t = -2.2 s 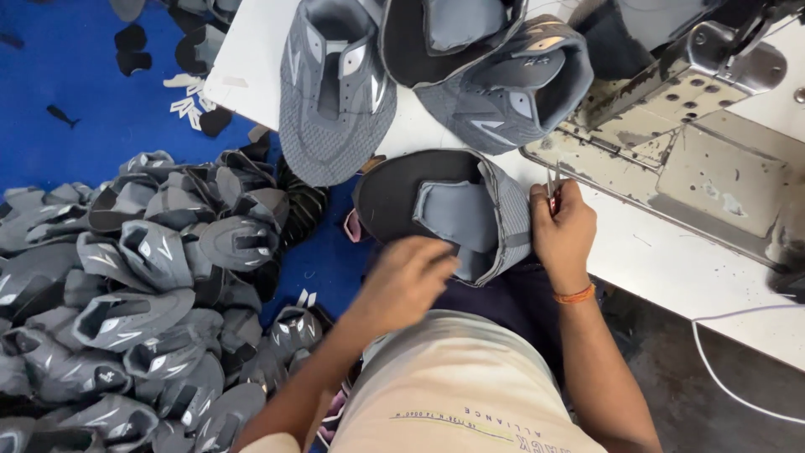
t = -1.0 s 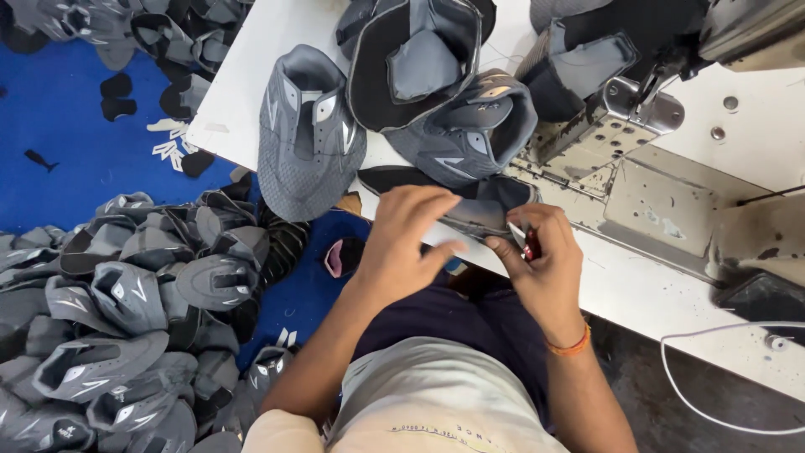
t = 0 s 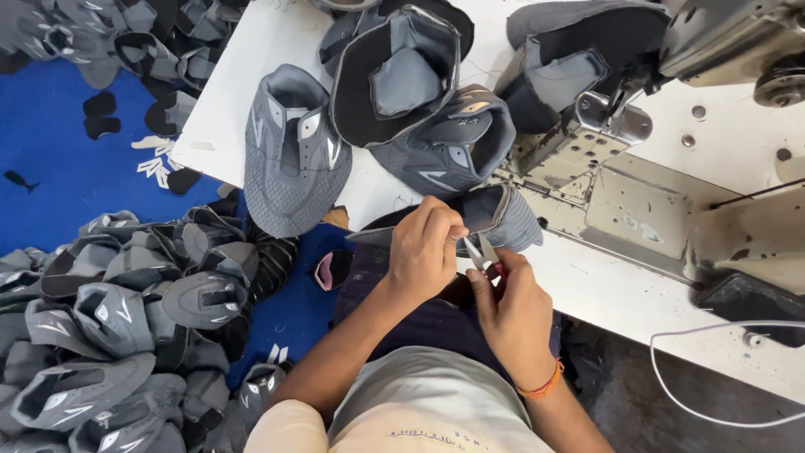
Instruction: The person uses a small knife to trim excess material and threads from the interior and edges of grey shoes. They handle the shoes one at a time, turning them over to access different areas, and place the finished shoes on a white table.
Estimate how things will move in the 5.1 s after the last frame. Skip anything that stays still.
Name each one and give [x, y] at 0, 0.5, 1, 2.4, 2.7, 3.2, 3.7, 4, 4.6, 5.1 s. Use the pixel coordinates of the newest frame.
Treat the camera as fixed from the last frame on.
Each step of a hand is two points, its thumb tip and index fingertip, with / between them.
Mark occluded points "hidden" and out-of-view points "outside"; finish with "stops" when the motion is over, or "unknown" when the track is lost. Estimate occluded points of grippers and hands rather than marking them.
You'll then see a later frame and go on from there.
red-handled thread snips: [485, 260] [488, 248] [544, 267] [473, 251] [473, 250] [479, 239] [479, 237] [485, 234] [578, 228] [552, 254]
grey shoe upper with black lining: [460, 221] [454, 219] [473, 230] [479, 269] [480, 269] [484, 268] [487, 277] [490, 277] [482, 261] [463, 231]
left hand: [460, 225]/[455, 224] [456, 238]/[454, 239] [360, 211]/[354, 194] [355, 207]/[349, 194] [469, 216]/[469, 211] [450, 217]/[452, 211] [460, 234]/[457, 223] [454, 231]/[454, 222] [445, 255]/[448, 244] [407, 225]/[409, 219]
right hand: [471, 272]/[502, 252] [489, 261]/[496, 256] [515, 263]/[543, 254] [460, 258]/[477, 235] [458, 259]/[476, 233] [477, 251]/[491, 236] [470, 252]/[492, 235] [482, 246]/[493, 241] [560, 230]/[554, 225] [499, 261]/[512, 215]

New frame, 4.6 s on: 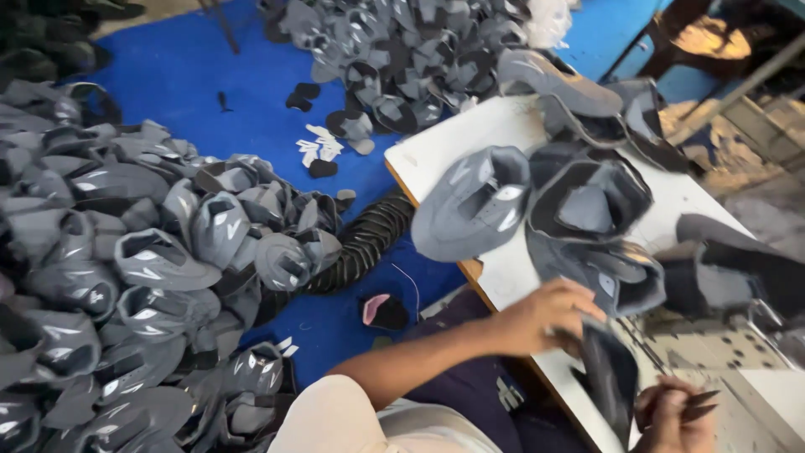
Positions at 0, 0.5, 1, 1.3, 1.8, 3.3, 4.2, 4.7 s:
red-handled thread snips: [691, 408] [683, 410] [674, 430] [658, 421] [688, 416] [627, 390] [656, 405] [622, 389]
grey shoe upper with black lining: [606, 375] [607, 338] [607, 358] [591, 367] [572, 368] hidden hidden hidden
grey shoe upper with black lining: [473, 203] [473, 203] [473, 203] [473, 203] [473, 203] [492, 209] [554, 294] [549, 291]
left hand: [569, 349]/[581, 341] [567, 304]/[564, 301] [579, 302]/[575, 284] [581, 302]/[581, 293] [557, 287]/[550, 285] [517, 263]/[515, 214] [554, 329]/[585, 319] [531, 299]/[547, 277]
right hand: [670, 398]/[663, 390] [627, 384]/[652, 354] [623, 408]/[642, 377] [635, 413]/[627, 397] [671, 399]/[688, 396] [610, 374]/[605, 373] [644, 385]/[631, 377] [625, 384]/[611, 372]

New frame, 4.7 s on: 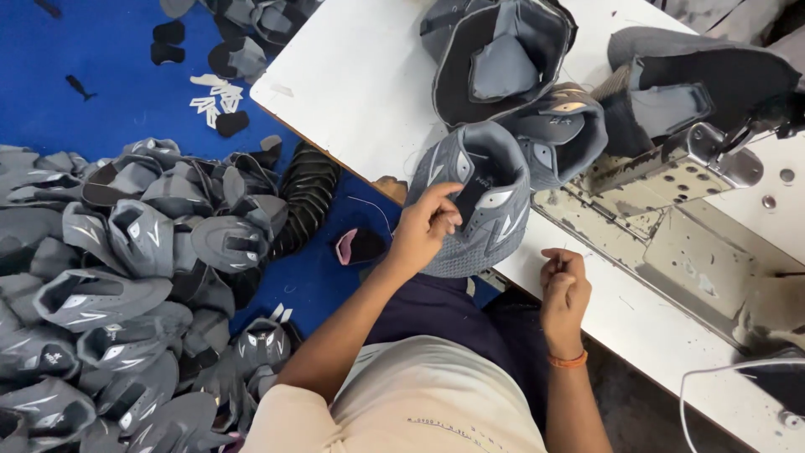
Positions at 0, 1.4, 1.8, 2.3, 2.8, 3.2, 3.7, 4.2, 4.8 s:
red-handled thread snips: [561, 268] [488, 265] [475, 249] [471, 252] [465, 248] [464, 245] [481, 248] [507, 251] [546, 251]
grey shoe upper with black lining: [470, 198] [476, 196] [477, 199] [476, 197] [478, 199] [478, 203] [471, 204] [446, 206] [468, 208]
left hand: [452, 215]/[459, 187] [463, 227]/[456, 225] [460, 227]/[455, 226] [453, 247]/[440, 223] [440, 236]/[443, 234] [434, 236]/[435, 238] [372, 209]/[364, 197] [411, 215]/[403, 226] [434, 230]/[444, 218]
right hand: [561, 263]/[548, 255] [477, 271]/[502, 263] [473, 259]/[489, 257] [466, 263]/[483, 250] [463, 260]/[477, 245] [464, 256]/[476, 249] [474, 260]/[488, 243] [492, 263]/[504, 246] [532, 255]/[523, 242]

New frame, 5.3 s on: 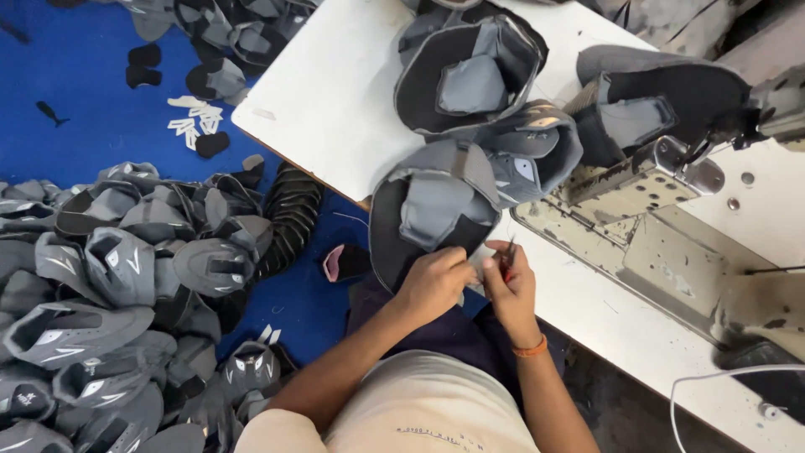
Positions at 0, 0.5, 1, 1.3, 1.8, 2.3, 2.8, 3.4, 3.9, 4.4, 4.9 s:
red-handled thread snips: [508, 258] [510, 250] [452, 232] [454, 243] [446, 244] [445, 235] [432, 237] [434, 240] [429, 242] [426, 242] [444, 238]
left hand: [470, 278]/[467, 278] [406, 323]/[407, 312] [426, 241]/[420, 228] [431, 241]/[425, 237] [428, 233]/[422, 230] [404, 227]/[403, 216] [405, 234]/[400, 233] [400, 234]/[398, 228] [414, 229]/[408, 228] [411, 232]/[408, 234] [239, 175]/[235, 169]
right hand: [488, 259]/[488, 247] [489, 248]/[488, 239] [446, 247]/[464, 233] [448, 256]/[468, 245] [448, 255]/[465, 254] [438, 249]/[458, 229] [429, 251]/[448, 237] [432, 253]/[446, 236] [427, 255]/[442, 238] [430, 249]/[445, 243] [437, 252]/[450, 237]

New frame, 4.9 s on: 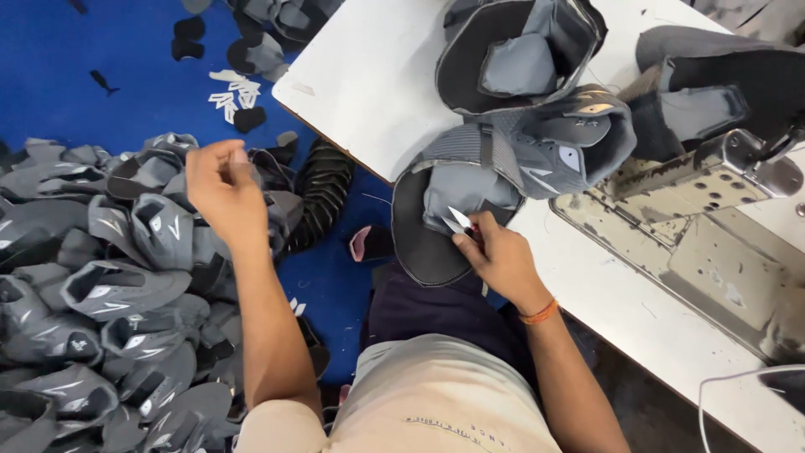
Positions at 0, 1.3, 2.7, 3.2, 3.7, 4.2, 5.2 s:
red-handled thread snips: [463, 225] [432, 204] [411, 217] [421, 203] [543, 228] [550, 223] [570, 245]
grey shoe upper with black lining: [455, 204] [468, 221] [456, 222] [460, 223] [455, 223] [448, 223] [510, 224]
left hand: [259, 154]/[255, 148] [415, 195]/[409, 196] [387, 193]/[385, 200] [389, 203]/[390, 205] [456, 232]/[466, 222] [490, 237]/[492, 232] [450, 259]/[490, 243]
right hand: [455, 239]/[469, 225] [429, 218]/[446, 206] [412, 228]/[429, 214] [421, 215]/[435, 213] [527, 226]/[535, 226] [544, 227]/[540, 224] [547, 248]/[550, 228]

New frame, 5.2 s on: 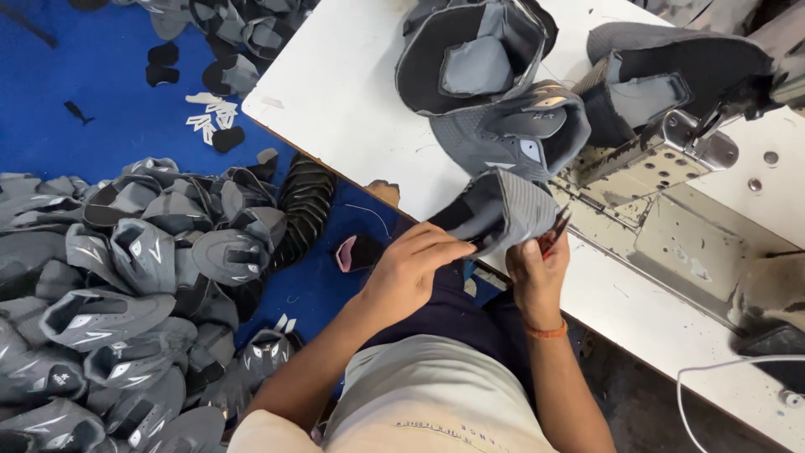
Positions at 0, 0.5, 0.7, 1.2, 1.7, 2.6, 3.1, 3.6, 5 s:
red-handled thread snips: [553, 235] [551, 248] [545, 252] [533, 249] [518, 246] [518, 238] [497, 275] [491, 262] [483, 272]
grey shoe upper with black lining: [491, 220] [489, 226] [483, 231] [461, 237] [446, 236] [436, 224] [440, 222] [439, 222] [445, 218]
left hand: [434, 259]/[469, 240] [482, 259]/[479, 244] [476, 259]/[473, 252] [477, 254]/[464, 259] [479, 270]/[451, 267] [480, 254]/[467, 248] [480, 258]/[459, 250] [472, 261]/[463, 254] [470, 265]/[481, 263]
right hand: [531, 241]/[533, 220] [510, 250]/[525, 243] [506, 254]/[520, 244] [501, 250]/[510, 244] [489, 248]/[503, 253] [492, 236]/[498, 236] [490, 274]/[500, 251] [478, 267]/[500, 252] [478, 278]/[490, 275]

